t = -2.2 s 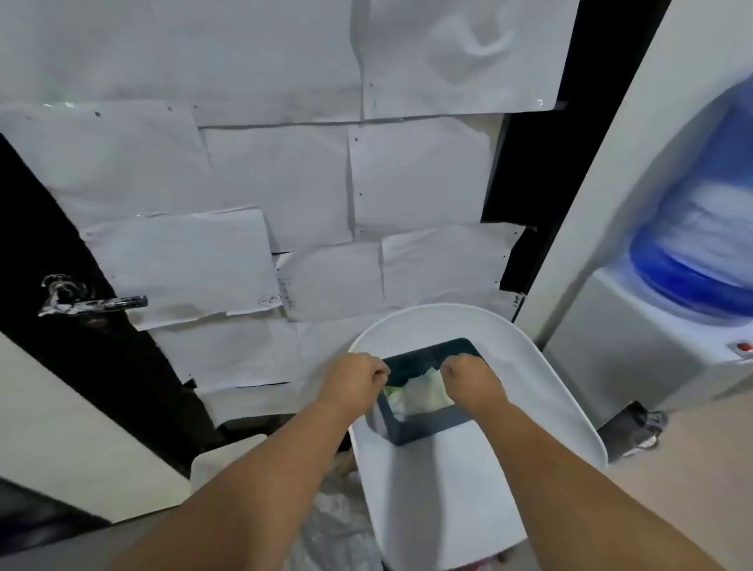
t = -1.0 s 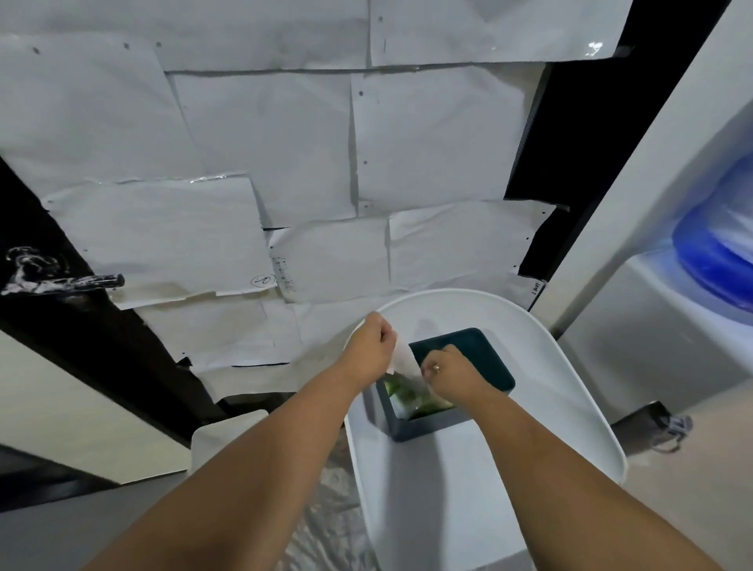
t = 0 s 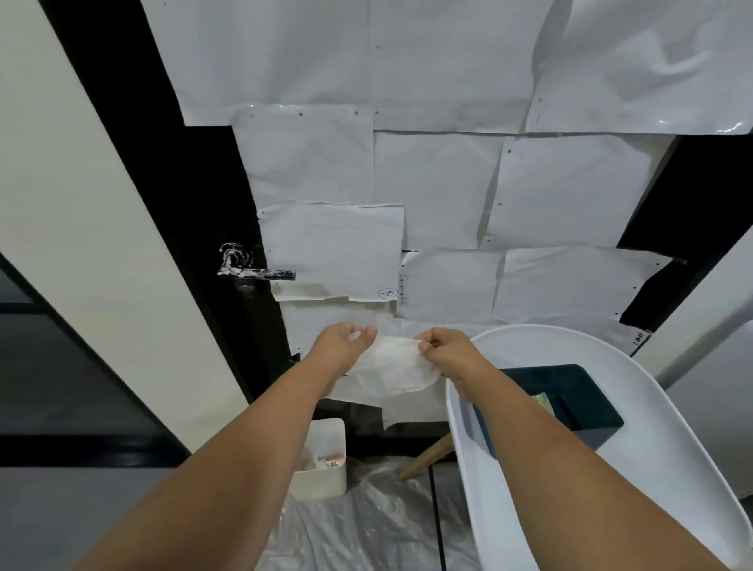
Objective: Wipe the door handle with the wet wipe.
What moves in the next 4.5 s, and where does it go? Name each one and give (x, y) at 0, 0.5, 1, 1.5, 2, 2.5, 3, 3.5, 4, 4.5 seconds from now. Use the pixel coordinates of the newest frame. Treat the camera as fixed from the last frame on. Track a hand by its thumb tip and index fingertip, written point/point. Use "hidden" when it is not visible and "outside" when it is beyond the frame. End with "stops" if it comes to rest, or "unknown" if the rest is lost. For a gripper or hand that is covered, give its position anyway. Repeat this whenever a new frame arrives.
white wet wipe: (392, 364) (300, 325) (282, 275) (285, 284) (283, 291) (281, 281) (287, 289) (287, 290) (282, 256) (282, 276)
left hand: (372, 320)/(361, 326) (257, 301)/(265, 304) (219, 263)/(223, 264) (172, 200)/(111, 161) (178, 190)/(103, 145) (177, 193)/(107, 146) (176, 192)/(109, 147) (148, 146)/(95, 117) stops
right hand: (422, 345)/(414, 349) (328, 295)/(318, 302) (306, 251)/(301, 251) (291, 263)/(290, 266) (296, 276)/(298, 275) (291, 272)/(288, 287) (300, 275)/(296, 293) (298, 275)/(296, 291) (293, 253)/(293, 267) (300, 278)/(291, 281)

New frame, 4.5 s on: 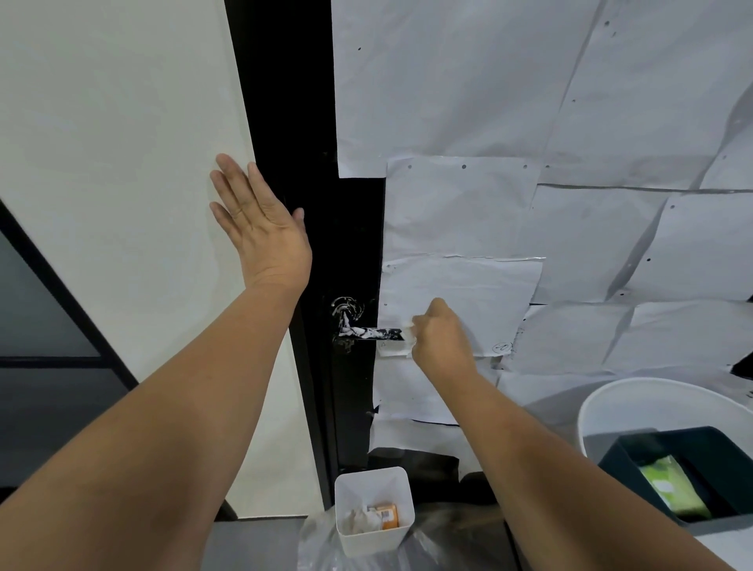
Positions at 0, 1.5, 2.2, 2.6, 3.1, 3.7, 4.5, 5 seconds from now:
white wet wipe: (409, 336) (380, 341) (388, 342) (379, 339) (379, 341) (362, 337) (355, 344) (374, 341)
right hand: (431, 339)/(421, 342) (409, 351)/(394, 350) (416, 349)/(403, 350) (404, 346)/(391, 346) (404, 346)/(392, 346) (375, 346)/(368, 330) (376, 329)/(366, 335) (392, 334)/(389, 330)

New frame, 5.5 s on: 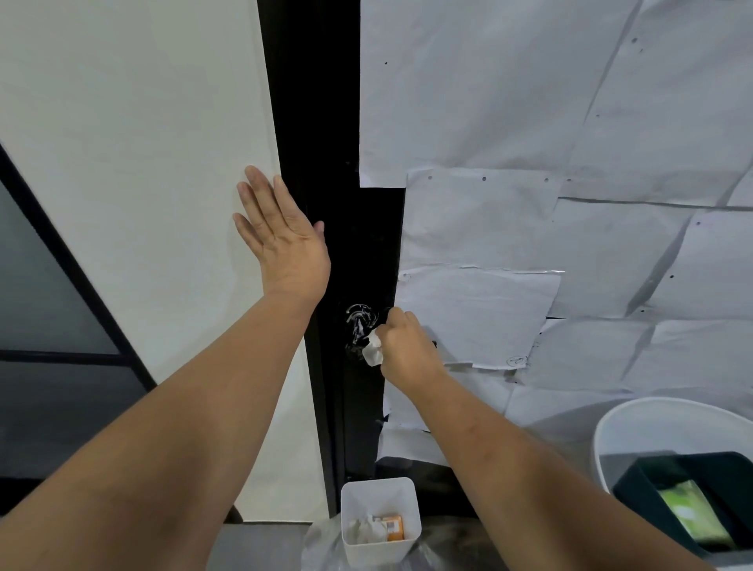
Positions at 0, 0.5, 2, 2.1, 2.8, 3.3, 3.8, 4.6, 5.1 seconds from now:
white wet wipe: (374, 347) (371, 343) (364, 347) (362, 350) (398, 348) (422, 345) (417, 350) (377, 344) (375, 346)
left hand: (313, 218)/(265, 184) (314, 219)/(266, 183) (314, 218)/(266, 185) (313, 218)/(265, 185) (313, 219)/(265, 185) (314, 219)/(265, 184) (314, 220)/(266, 185) (319, 237)/(269, 194) (322, 281)/(279, 227)
right hand: (399, 350)/(388, 346) (396, 353)/(386, 355) (391, 354)/(372, 351) (392, 358)/(374, 359) (425, 356)/(412, 352) (438, 357)/(433, 336) (414, 359)/(414, 354) (402, 353)/(388, 350) (397, 343)/(376, 332)

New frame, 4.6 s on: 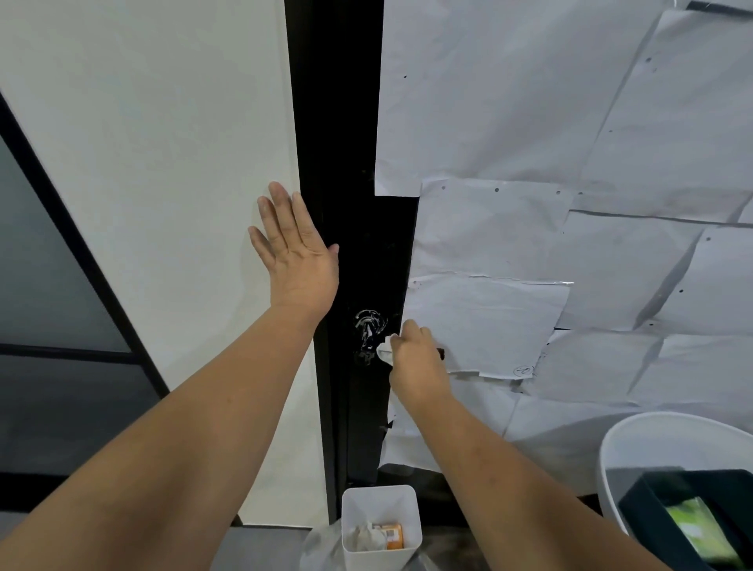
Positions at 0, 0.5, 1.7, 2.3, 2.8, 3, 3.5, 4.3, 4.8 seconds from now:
white wet wipe: (386, 350) (385, 351) (363, 336) (377, 338) (363, 339) (366, 338) (357, 338) (355, 347) (377, 355)
left hand: (333, 242)/(286, 199) (334, 286)/(295, 232) (351, 329)/(349, 338) (339, 319)/(349, 330) (348, 291)/(363, 315) (366, 308)/(366, 310) (344, 311)/(362, 318) (335, 314)/(351, 309) (378, 350)/(366, 329)
right hand: (411, 359)/(397, 356) (406, 350)/(386, 337) (386, 333)/(378, 326) (420, 321)/(406, 322) (370, 334)/(369, 333) (381, 326)/(376, 329) (383, 332)/(398, 325) (399, 334)/(401, 302) (418, 353)/(403, 341)

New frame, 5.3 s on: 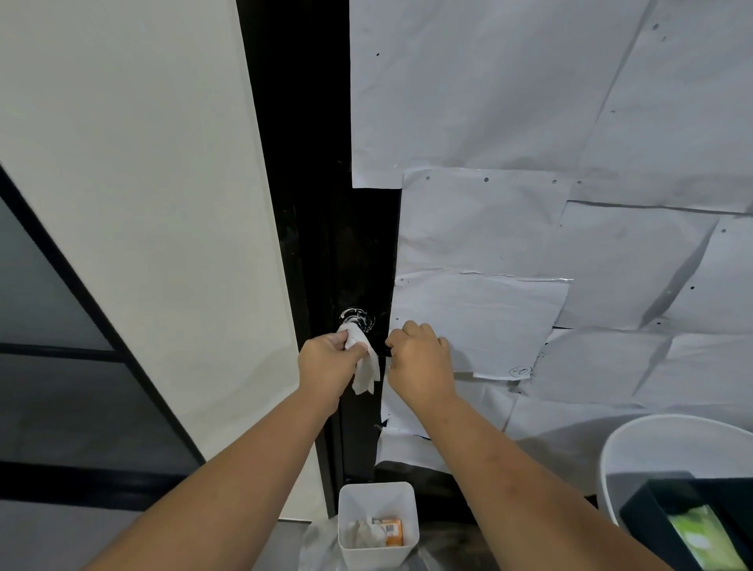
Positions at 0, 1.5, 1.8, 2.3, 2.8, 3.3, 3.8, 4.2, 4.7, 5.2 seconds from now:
white wet wipe: (362, 358) (370, 344) (363, 342) (366, 342) (348, 353) (364, 344) (364, 349) (366, 348) (366, 335) (357, 348)
left hand: (360, 346)/(345, 331) (358, 325)/(353, 334) (347, 318)/(331, 330) (353, 322)/(349, 343) (335, 340)/(340, 340) (356, 325)/(349, 334) (364, 326)/(354, 335) (366, 328)/(357, 335) (346, 337)/(344, 338) (343, 328)/(343, 334)

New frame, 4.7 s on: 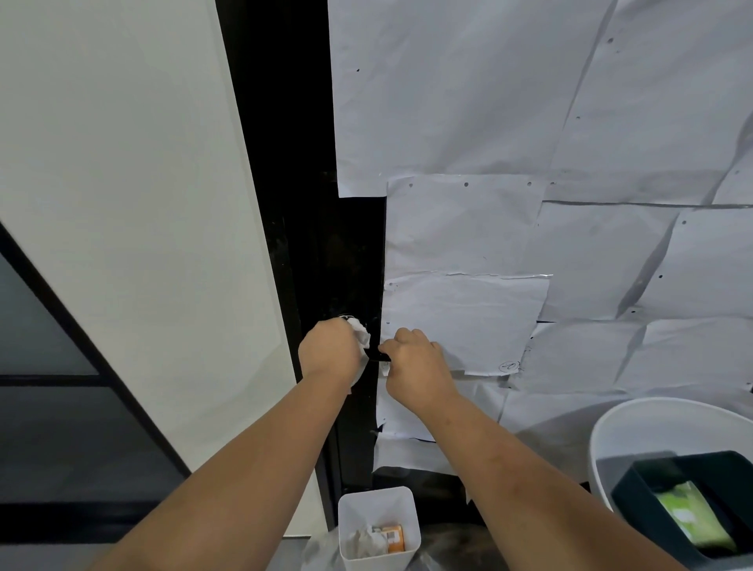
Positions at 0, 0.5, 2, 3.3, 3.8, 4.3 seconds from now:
white wet wipe: (359, 341) (350, 354) (354, 369) (358, 360) (361, 353) (346, 365)
left hand: (339, 344)/(336, 346) (336, 335)/(335, 341) (357, 343)/(348, 353) (349, 355)/(348, 339) (343, 336)/(340, 355) (342, 344)/(335, 357)
right hand: (402, 366)/(382, 348) (401, 363)/(383, 347) (402, 363)/(382, 345) (389, 337)/(370, 334) (405, 362)/(388, 352) (404, 359)/(391, 354)

